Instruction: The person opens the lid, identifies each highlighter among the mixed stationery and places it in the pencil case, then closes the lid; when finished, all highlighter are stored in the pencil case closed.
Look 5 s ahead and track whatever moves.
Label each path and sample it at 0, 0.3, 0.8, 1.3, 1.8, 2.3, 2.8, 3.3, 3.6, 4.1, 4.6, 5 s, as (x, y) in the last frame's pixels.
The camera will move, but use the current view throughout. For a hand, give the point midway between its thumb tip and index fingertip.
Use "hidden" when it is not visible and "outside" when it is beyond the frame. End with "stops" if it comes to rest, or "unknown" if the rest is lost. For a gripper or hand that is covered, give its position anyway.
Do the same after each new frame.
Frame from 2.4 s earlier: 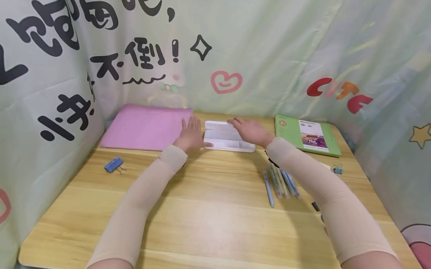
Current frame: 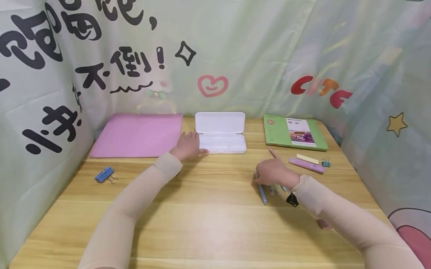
light blue highlighter: (261, 188) (262, 186) (248, 156) (222, 139) (221, 142) stops
gray-green highlighter: (267, 181) (267, 181) (267, 181) (267, 181) (267, 181) (267, 181) (266, 180) (260, 172) (249, 155) (226, 138) stops
right hand: (262, 184) (263, 180) (248, 156) (227, 140) (229, 143) (258, 153) (266, 176) (263, 170) (253, 156) (231, 138) (229, 140) (243, 144)

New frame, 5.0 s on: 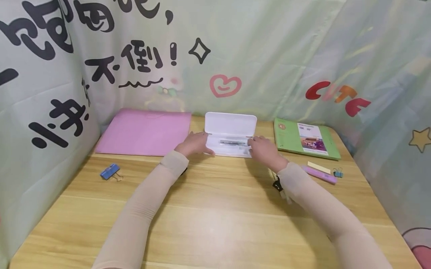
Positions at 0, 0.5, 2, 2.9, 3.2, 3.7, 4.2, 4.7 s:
pale yellow highlighter: hidden (279, 183) (234, 139) stops
cream yellow highlighter: hidden (285, 186) hidden hidden hidden (285, 189) (283, 186) (262, 159)
right hand: (254, 148) (282, 169) (240, 141) (242, 147) (262, 154) (280, 171) (277, 181) (259, 156)

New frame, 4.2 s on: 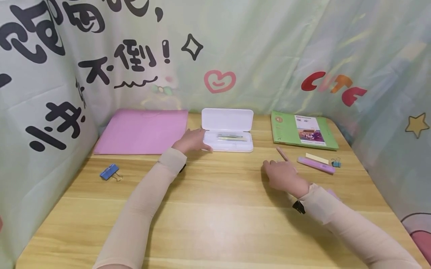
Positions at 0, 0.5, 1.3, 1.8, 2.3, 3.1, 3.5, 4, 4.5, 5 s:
cream yellow highlighter: (281, 179) (259, 153) (229, 137) stops
peach pink highlighter: (284, 157) (284, 157) (284, 157) hidden hidden (283, 152) (253, 140) (230, 138) stops
right hand: (275, 174) (255, 150) (231, 135) (237, 139) (271, 144) (281, 152) (250, 140) (227, 139) (249, 142) (287, 163)

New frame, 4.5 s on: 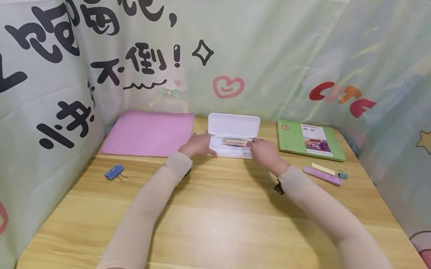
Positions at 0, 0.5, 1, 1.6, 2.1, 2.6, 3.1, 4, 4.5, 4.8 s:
blue highlighter: hidden (294, 186) (293, 186) (262, 147) (237, 140) (237, 140) (238, 139) (238, 139) (238, 139) hidden
periwinkle blue highlighter: (299, 189) (299, 189) (299, 189) hidden hidden hidden hidden (299, 187) (279, 163) (249, 142)
right hand: (255, 148) (294, 171) (293, 175) (258, 147) (239, 141) (240, 140) (270, 147) (300, 177) (276, 157) (249, 145)

